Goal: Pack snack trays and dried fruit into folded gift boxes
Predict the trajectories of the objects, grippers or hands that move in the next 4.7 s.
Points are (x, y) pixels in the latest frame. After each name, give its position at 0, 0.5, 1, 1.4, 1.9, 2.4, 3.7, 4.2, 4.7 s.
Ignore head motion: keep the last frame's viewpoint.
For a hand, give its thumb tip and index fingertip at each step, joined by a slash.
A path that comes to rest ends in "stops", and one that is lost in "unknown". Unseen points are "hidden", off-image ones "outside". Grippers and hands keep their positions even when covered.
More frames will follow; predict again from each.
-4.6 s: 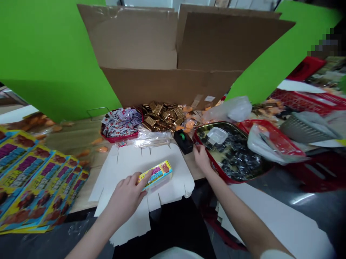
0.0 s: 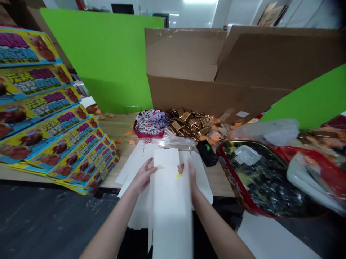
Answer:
yellow printed gift box: (171, 201) (177, 202) (186, 192) (185, 191) (178, 187) (176, 181) (172, 176) (164, 178) (173, 176)
clear packet of wooden skewers: hidden hidden hidden hidden hidden hidden hidden (180, 139) (238, 126)
left hand: (158, 168)/(157, 164) (160, 166)/(159, 167) (164, 172)/(160, 170) (163, 170)/(161, 168) (164, 221)/(166, 219) (163, 232)/(167, 207) (167, 200)/(168, 203) (168, 206)/(175, 191) (180, 203)/(178, 185)

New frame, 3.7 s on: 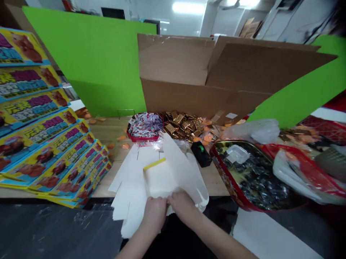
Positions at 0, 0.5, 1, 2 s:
yellow printed gift box: (169, 180) (160, 183) (170, 180) (181, 178)
clear packet of wooden skewers: hidden (175, 142) (230, 128) (179, 174)
left hand: (164, 205)/(166, 209) (166, 212)/(172, 196) (178, 207)/(176, 189) (192, 197)/(196, 182)
right hand: (176, 208)/(171, 207) (182, 143)/(182, 141) (212, 177)/(216, 166) (248, 165)/(245, 166)

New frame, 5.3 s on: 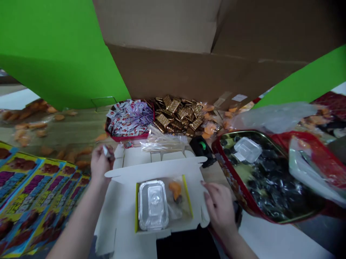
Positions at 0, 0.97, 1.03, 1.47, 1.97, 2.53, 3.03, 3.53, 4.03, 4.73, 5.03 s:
yellow printed gift box: (162, 200) (164, 200) (164, 200) (164, 200) (164, 200) (164, 202) (164, 199) (164, 199) (164, 199) (165, 198) (169, 229)
small foil tray: (153, 205) (153, 205) (153, 205) (153, 205) (160, 204) (157, 203) (157, 203) (157, 203) (157, 203) (157, 203) hidden
orange snack in clear wrapper: (175, 189) (175, 189) (175, 189) (175, 189) (175, 189) (175, 189) (175, 189) (175, 189) (179, 197) (178, 196) hidden
small red and white sachet: (106, 152) (116, 189) (117, 193) (122, 216) (181, 201) (155, 194) (155, 194) (155, 194) hidden hidden hidden
left hand: (110, 148)/(110, 146) (127, 172)/(127, 167) (124, 172)/(124, 166) (116, 240)/(114, 220) (155, 217)/(157, 197) (107, 176)/(112, 163) (102, 139)/(98, 138) unknown

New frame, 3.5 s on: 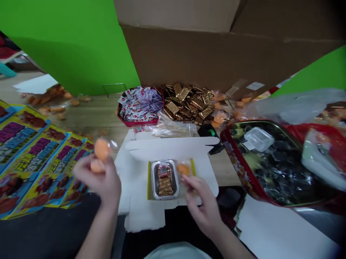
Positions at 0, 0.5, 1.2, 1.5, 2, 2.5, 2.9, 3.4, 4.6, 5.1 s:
yellow printed gift box: (171, 176) (171, 176) (174, 174) (176, 201) (170, 176) (171, 177) (171, 181) (168, 181) (175, 176) (174, 173)
orange snack in clear wrapper: (183, 169) (187, 175) (186, 173) hidden hidden hidden hidden hidden hidden hidden
right hand: (188, 196)/(184, 179) (191, 172)/(187, 160) (201, 153)/(198, 154) (202, 211)/(199, 192) (199, 174)/(194, 161) (199, 163)/(193, 164) (201, 185)/(197, 173) (196, 185)/(190, 172) (223, 137)/(221, 142) (227, 151)/(226, 156)

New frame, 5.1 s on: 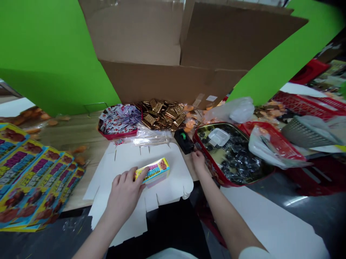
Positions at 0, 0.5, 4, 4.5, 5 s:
yellow printed gift box: (150, 173) (144, 180) hidden hidden hidden
yellow printed gift box: hidden hidden (162, 197) (159, 189) (158, 185)
left hand: (140, 183)/(146, 169) (136, 196)/(144, 188) (127, 172)/(127, 170) (135, 165)/(134, 164) (138, 165)/(136, 163)
right hand: (194, 150)/(195, 154) (157, 190)/(160, 173) unknown

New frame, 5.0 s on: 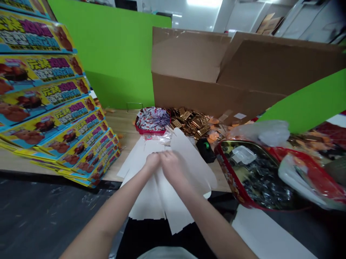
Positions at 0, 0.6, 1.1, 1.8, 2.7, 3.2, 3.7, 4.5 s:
yellow printed gift box: (181, 180) (184, 179) (175, 176) (179, 174) (174, 170) (168, 171) stops
clear packet of wooden skewers: hidden hidden hidden hidden hidden (185, 133) (180, 138) (174, 167)
left hand: (164, 159)/(161, 157) (158, 158)/(159, 153) (158, 188)/(157, 184) (162, 197)/(165, 196) (169, 195)/(166, 198) (173, 201)/(178, 185) unknown
right hand: (165, 159)/(162, 158) (169, 163)/(168, 155) (185, 214)/(181, 211) (190, 198)/(188, 188) (176, 193)/(174, 194) (212, 162)/(210, 155) (193, 140)/(191, 142) (187, 184)/(180, 180)

